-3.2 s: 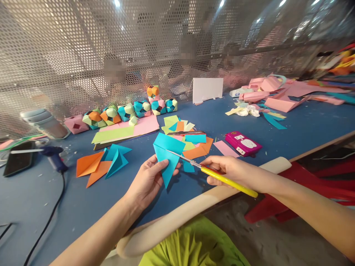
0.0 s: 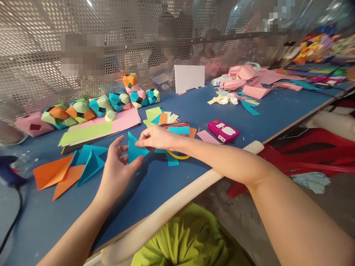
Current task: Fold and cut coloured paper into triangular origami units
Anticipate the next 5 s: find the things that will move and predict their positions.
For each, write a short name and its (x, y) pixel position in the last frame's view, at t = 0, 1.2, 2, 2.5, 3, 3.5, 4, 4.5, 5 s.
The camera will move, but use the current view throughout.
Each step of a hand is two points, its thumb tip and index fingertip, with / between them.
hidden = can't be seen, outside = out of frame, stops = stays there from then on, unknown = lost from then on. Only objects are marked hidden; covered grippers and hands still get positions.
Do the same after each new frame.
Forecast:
folded blue paper triangle: (135, 149) (138, 148) (134, 153) (140, 136) (139, 139) (132, 145) (88, 158) (91, 157) (81, 158)
dark craft knife: (175, 125) (175, 125) (175, 125) (175, 125) (175, 125) (175, 125) (175, 125) (175, 125) (165, 125)
left hand: (144, 158)/(126, 137) (133, 150)/(130, 150) (125, 145)/(129, 144) (121, 146)/(121, 148) (135, 153)/(131, 163) (121, 152)/(115, 145) (60, 153)/(64, 146) (79, 144)/(87, 140) (98, 147)/(106, 146)
right hand: (133, 146)/(143, 147) (143, 143)/(151, 141) (139, 147)/(151, 144) (147, 132)/(140, 126) (145, 139)/(142, 135) (138, 148)/(135, 143) (154, 122)/(152, 119) (176, 142)/(183, 143) (173, 128)/(172, 128)

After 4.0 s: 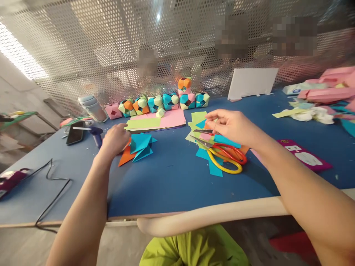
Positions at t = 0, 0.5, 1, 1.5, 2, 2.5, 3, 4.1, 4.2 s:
yellow and orange scissors: (219, 153) (219, 153) (219, 153) (219, 153) (219, 153) (218, 150) (228, 150) (244, 157) (245, 156)
dark craft knife: (204, 132) (204, 132) (212, 129) (227, 107) (260, 133) (260, 143) stops
left hand: (128, 132)/(130, 128) (144, 129)/(148, 127) (156, 135)/(159, 136) (167, 145)/(171, 143) (171, 148)/(174, 145) (171, 150)/(176, 149) (175, 153)/(177, 151) (202, 117)/(196, 112) (202, 118)/(197, 113)
right hand: (207, 124)/(203, 121) (224, 150)/(233, 153) (221, 134)/(219, 133) (228, 114)/(226, 115) (264, 139)/(266, 140) (230, 152)/(231, 155) (228, 153)/(232, 155) (252, 169)/(244, 167) (252, 170)/(243, 166)

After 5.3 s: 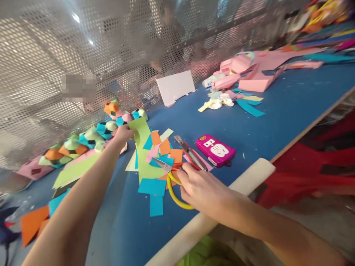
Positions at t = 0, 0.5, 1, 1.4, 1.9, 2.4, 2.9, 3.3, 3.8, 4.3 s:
yellow and orange scissors: (174, 174) (173, 174) (161, 170) (159, 173) stops
light green paper sheet: (142, 137) (110, 113) (85, 150) (92, 190) (95, 211) (126, 217) (127, 222) (123, 228) (120, 233) (120, 233)
left hand: (138, 132)/(137, 130) (103, 116)/(99, 108) (73, 154)/(67, 151) (94, 184)/(96, 177) (85, 179)/(82, 182) (103, 188)/(103, 192) (107, 189)/(109, 191) (104, 192)/(108, 192) stops
right hand: (187, 186)/(184, 186) (189, 182)/(181, 182) (173, 170)/(172, 175) (104, 163)/(113, 162) (81, 191)/(101, 183) (111, 175)/(120, 174) (115, 183)/(118, 182) (121, 190)/(114, 195) (120, 196)/(105, 205) (117, 202)/(107, 208)

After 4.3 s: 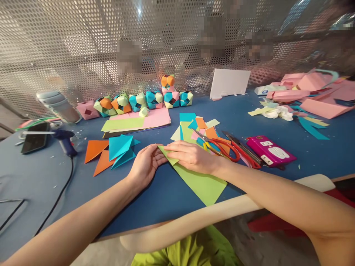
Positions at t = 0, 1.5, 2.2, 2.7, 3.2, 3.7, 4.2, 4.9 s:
left hand: (158, 145)/(163, 146) (158, 151)/(159, 155) (158, 152)/(159, 155) (158, 153)/(159, 155) (157, 153)/(159, 155) (157, 152)/(158, 155) (156, 152)/(158, 155) (155, 152)/(161, 152)
right hand: (177, 156)/(166, 157) (176, 158)/(164, 161) (174, 159)/(168, 165) (174, 157)/(172, 165) (174, 158)/(173, 165) (174, 159)/(172, 165) (174, 162)/(173, 164) (184, 165)/(175, 165)

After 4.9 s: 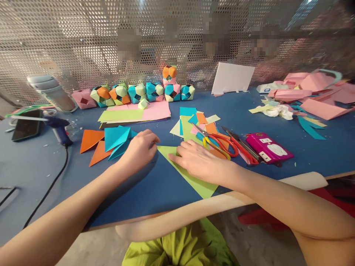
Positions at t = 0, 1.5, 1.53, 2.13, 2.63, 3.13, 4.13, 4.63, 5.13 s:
light green paper sheet: (190, 173) (192, 174) (192, 174) (194, 172) (196, 175) (193, 170) (197, 178) (193, 172) (188, 165)
left hand: (153, 144)/(159, 145) (163, 154)/(158, 159) (164, 154)/(158, 158) (164, 154)/(158, 151) (162, 154)/(157, 149) (163, 155)/(157, 150) (167, 154)/(168, 148) (165, 154)/(162, 154) (164, 151)/(161, 154)
right hand: (182, 158)/(173, 158) (182, 159)/(175, 159) (181, 159)/(174, 159) (188, 154)/(177, 157) (169, 162)/(159, 152) (200, 158)/(194, 153) (171, 169)/(166, 153) (173, 163)/(183, 155) (188, 143)/(187, 146)

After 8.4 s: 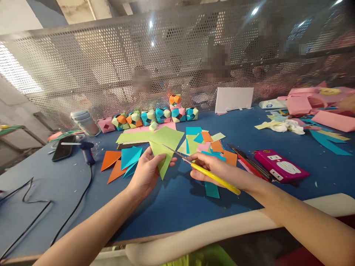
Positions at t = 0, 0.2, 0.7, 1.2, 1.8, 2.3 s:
light green paper sheet: (165, 145) (166, 144) (165, 144) (164, 144) (170, 143) (173, 143)
left hand: (168, 154)/(164, 146) (169, 154)/(164, 146) (169, 154)/(165, 147) (169, 154)/(166, 147) (171, 155)/(167, 149) (173, 159)/(170, 152)

